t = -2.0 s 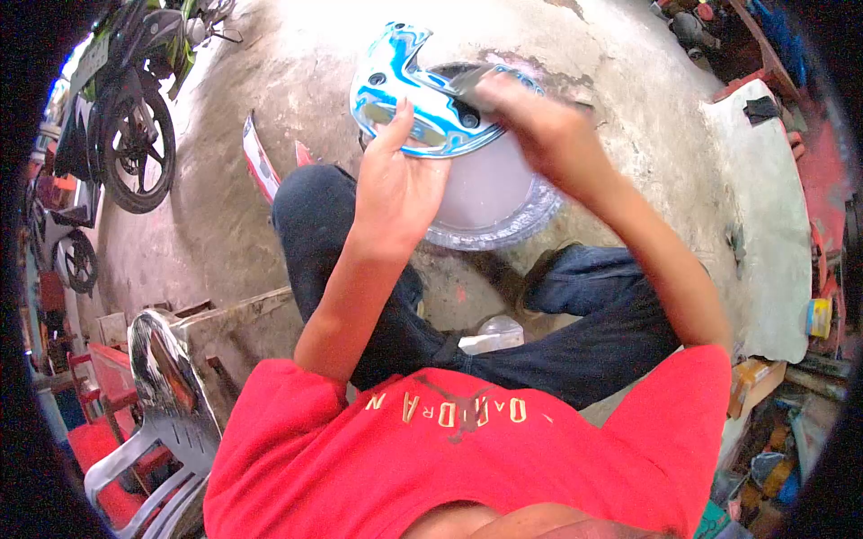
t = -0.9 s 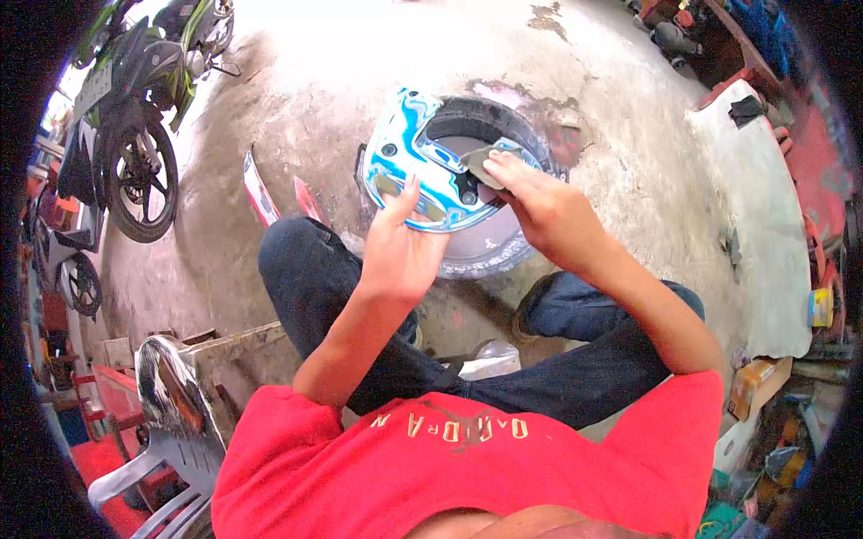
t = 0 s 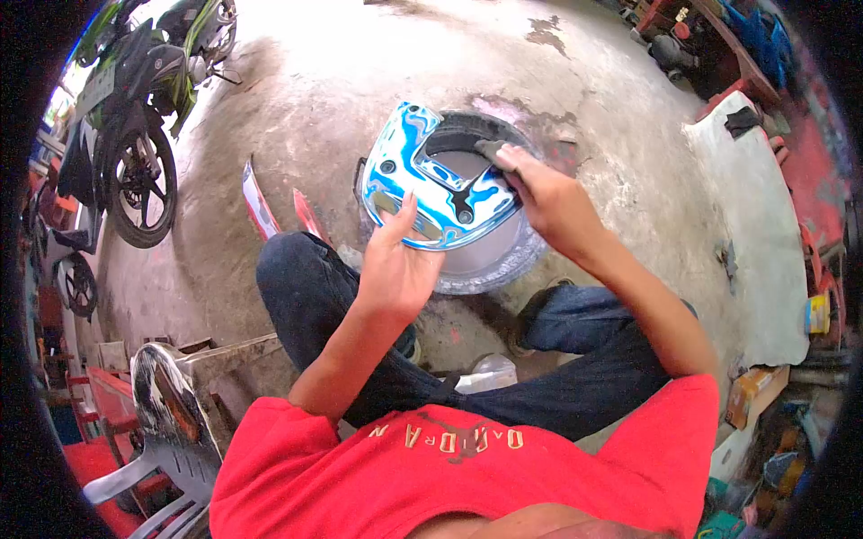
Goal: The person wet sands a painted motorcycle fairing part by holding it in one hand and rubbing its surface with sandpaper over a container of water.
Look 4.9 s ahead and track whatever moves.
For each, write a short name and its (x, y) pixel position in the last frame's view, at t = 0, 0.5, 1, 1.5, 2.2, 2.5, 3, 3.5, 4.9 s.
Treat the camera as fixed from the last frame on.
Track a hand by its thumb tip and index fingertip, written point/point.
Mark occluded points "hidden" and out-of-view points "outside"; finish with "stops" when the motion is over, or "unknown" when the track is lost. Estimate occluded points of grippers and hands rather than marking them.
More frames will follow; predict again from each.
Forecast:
blue and white motorcycle fairing: (431, 193) (426, 193) (428, 192) (420, 185) (418, 187) (422, 188) (415, 186) (416, 189) (420, 271)
gray sandpaper piece: (496, 154) (450, 224) (490, 153) (455, 205) (483, 155) (480, 164) (438, 241) (460, 198) (465, 272)
left hand: (405, 194)/(416, 171) (402, 193)/(417, 169) (400, 191)/(411, 167) (397, 190)/(406, 167) (389, 189)/(398, 166) (393, 193)/(403, 174) (399, 194)/(412, 171) (397, 191)/(409, 165) (397, 277)/(404, 250)
right hand: (521, 185)/(497, 150) (494, 227)/(460, 204) (511, 185)/(492, 157) (493, 225)/(463, 197) (511, 185)/(488, 151) (508, 195)/(485, 163) (491, 246)/(455, 220) (506, 220)/(471, 190) (490, 296)/(468, 269)

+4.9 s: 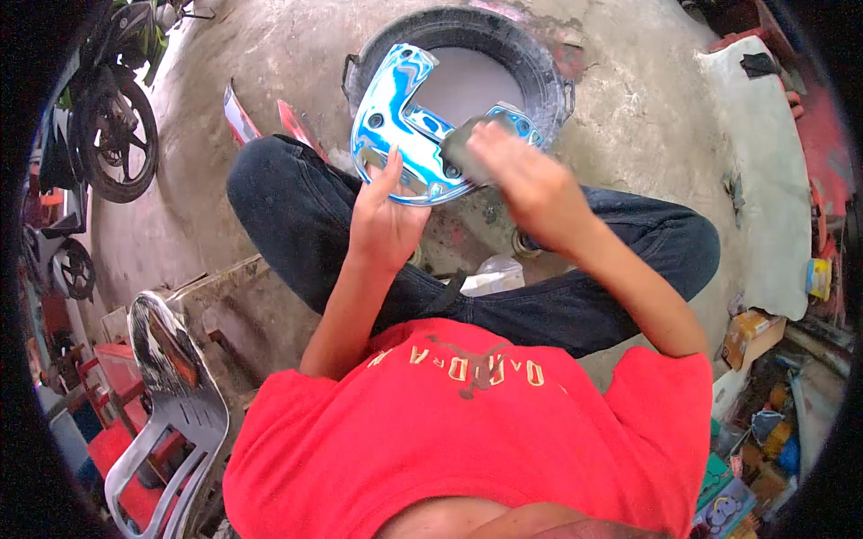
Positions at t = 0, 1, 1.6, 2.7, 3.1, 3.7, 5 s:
blue and white motorcycle fairing: (419, 147) (433, 76) (432, 72) (436, 68) (435, 69) (435, 59) (434, 53)
gray sandpaper piece: (472, 147) (504, 67) (492, 64) (493, 57) (499, 50) (515, 30) (495, 52)
left hand: (392, 154)/(400, 125) (404, 78)/(418, 64) (396, 74)/(419, 60) (393, 61)/(434, 45) (393, 72)/(419, 42) (385, 51)/(419, 31) (383, 46)/(414, 24)
right hand: (501, 175)/(475, 143) (533, 97)/(506, 59) (520, 97)/(498, 62) (525, 86)/(502, 54) (528, 87)/(498, 50) (535, 64)/(515, 29) (527, 81)/(498, 45)

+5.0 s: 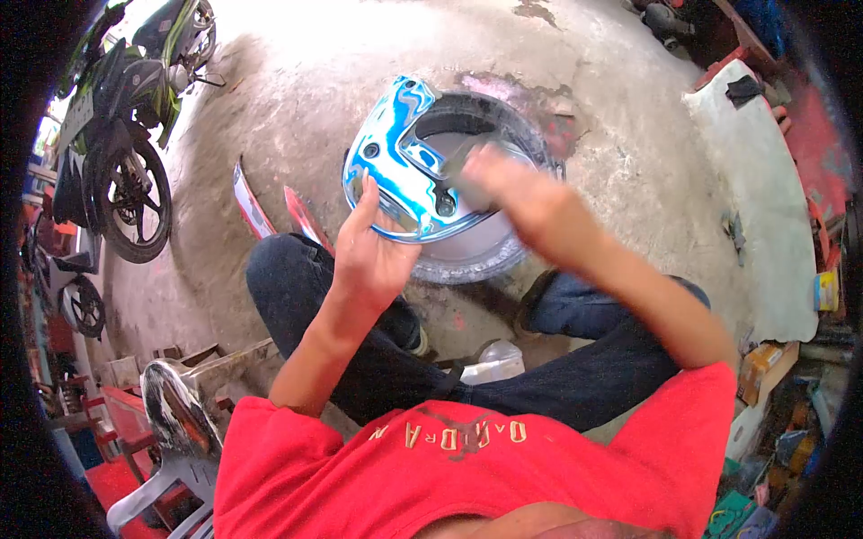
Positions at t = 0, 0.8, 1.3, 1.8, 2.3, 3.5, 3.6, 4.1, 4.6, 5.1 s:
blue and white motorcycle fairing: (414, 181) (414, 178) (416, 177) (413, 175) (419, 181) (468, 215) (473, 218) (477, 223) stops
gray sandpaper piece: (472, 174) (453, 198) (441, 211) (483, 141) (436, 255) (496, 163) (457, 200) (460, 199) (456, 201) (503, 120)
left hand: (366, 177)/(393, 149) (369, 180)/(395, 153) (371, 176)/(403, 150) (361, 172)/(393, 146) (371, 179)/(402, 156) (454, 231)/(467, 199) (464, 243)/(474, 207) (458, 230)/(475, 207) (475, 241)/(489, 217) (476, 240)/(484, 218)
right hand: (505, 200)/(474, 168) (501, 216)/(461, 192) (488, 232)/(451, 204) (514, 173)/(492, 137) (481, 253)/(439, 234) (519, 179)/(495, 139) (492, 222)/(461, 186) (503, 205)/(462, 182) (489, 214)/(454, 184) (519, 154)/(499, 110)

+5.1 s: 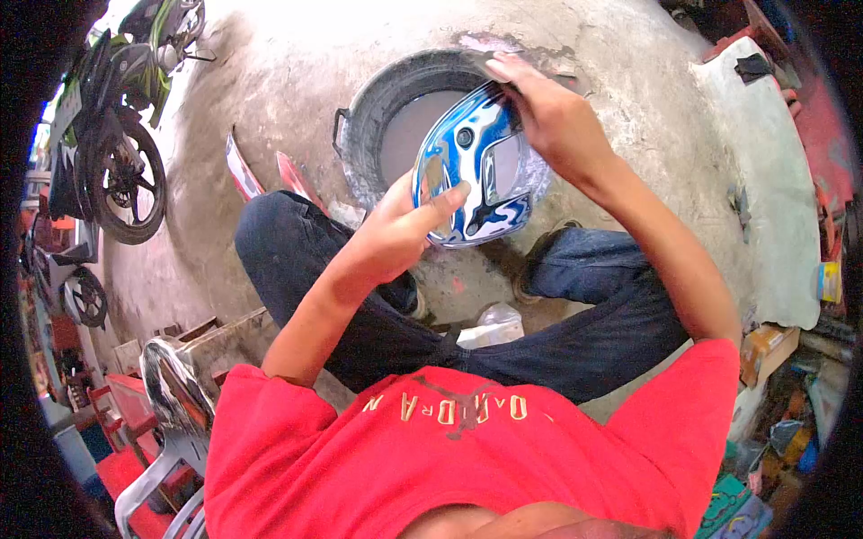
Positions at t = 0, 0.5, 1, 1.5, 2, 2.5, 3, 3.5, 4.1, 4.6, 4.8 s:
blue and white motorcycle fairing: (471, 170) (463, 162) (453, 164) (409, 126) (407, 117) (406, 118) (412, 115) (424, 112) (422, 115) (411, 117) (409, 115)
gray sandpaper piece: (495, 66) (437, 148) (441, 141) (468, 107) (456, 125) (426, 179) (488, 87) (441, 158) (442, 140) (450, 129) (454, 124)
left hand: (465, 191)/(475, 169) (441, 183)/(456, 155) (402, 142)/(448, 130) (348, 118)/(387, 93) (354, 115)/(382, 91) (359, 113)/(383, 91) (357, 113)/(387, 90) (378, 111)/(406, 91) (368, 107)/(400, 83) (358, 113)/(388, 88) (362, 112)/(396, 89)
right hand: (513, 102)/(490, 56) (484, 164)/(441, 132) (477, 166)/(443, 139) (499, 132)/(467, 98) (502, 147)/(471, 115) (468, 192)/(427, 166) (509, 123)/(487, 91) (487, 176)/(448, 149) (494, 166)/(458, 137) (488, 159)/(454, 129) (495, 149)/(459, 118)

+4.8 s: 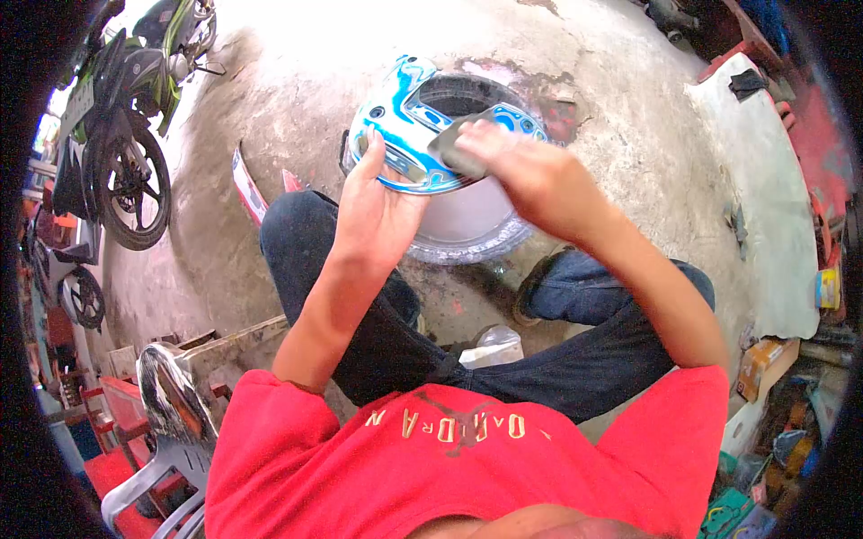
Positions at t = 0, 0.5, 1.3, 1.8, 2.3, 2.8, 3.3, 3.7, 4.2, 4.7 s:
gray sandpaper piece: (462, 146) (455, 155) (459, 139) (442, 178) (457, 155) (470, 125) (476, 106) (463, 131) (445, 144) (442, 151)
left hand: (376, 132)/(408, 111) (367, 131)/(399, 110) (358, 133)/(386, 112) (356, 129)/(383, 110) (356, 131)/(383, 108) (353, 129)/(381, 106) (352, 129)/(380, 104) (354, 130)/(381, 106) (353, 128)/(379, 105) (363, 129)/(390, 104)
right hand: (500, 170)/(467, 140) (492, 184)/(466, 147) (499, 167)/(472, 130) (490, 197)/(451, 159) (491, 186)/(463, 146) (500, 172)/(470, 130) (509, 141)/(487, 102) (502, 159)/(472, 125) (498, 169)/(454, 138) (485, 177)/(449, 146)

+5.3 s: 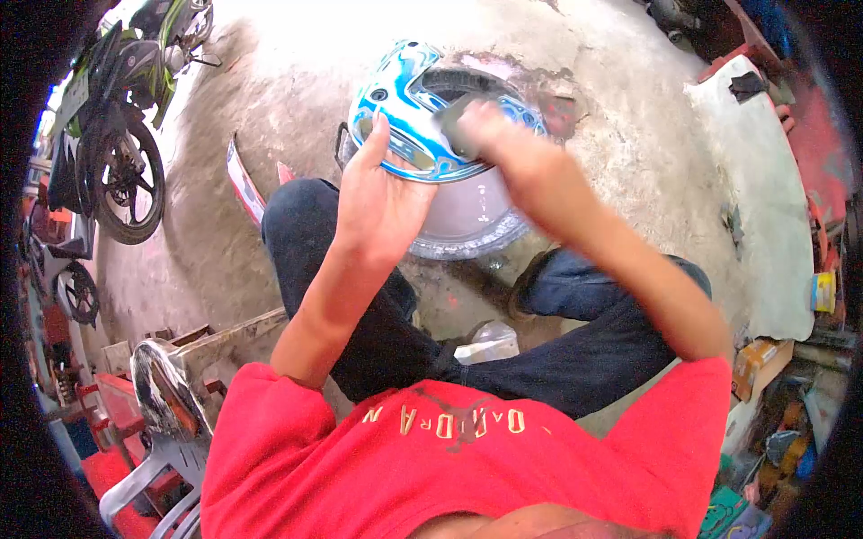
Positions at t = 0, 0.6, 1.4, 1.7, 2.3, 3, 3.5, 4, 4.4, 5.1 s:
gray sandpaper piece: (462, 124) (485, 99) (452, 126) (448, 123) (470, 99) (494, 87) (437, 143) (433, 144) (428, 145) (493, 77)
left hand: (377, 112)/(413, 89) (370, 106)/(400, 85) (368, 112)/(398, 87) (372, 116)/(408, 90) (370, 115)/(404, 89) (363, 109)/(390, 84) (367, 111)/(395, 88) (378, 110)/(408, 87) (371, 122)/(401, 97) (367, 112)/(393, 85)
right hand: (499, 156)/(468, 123) (521, 131)/(498, 101) (495, 150)/(464, 121) (490, 155)/(461, 119) (503, 146)/(474, 111) (519, 122)/(494, 89) (490, 153)/(460, 120) (479, 171)/(447, 141) (482, 170)/(450, 142) (523, 118)/(508, 83)

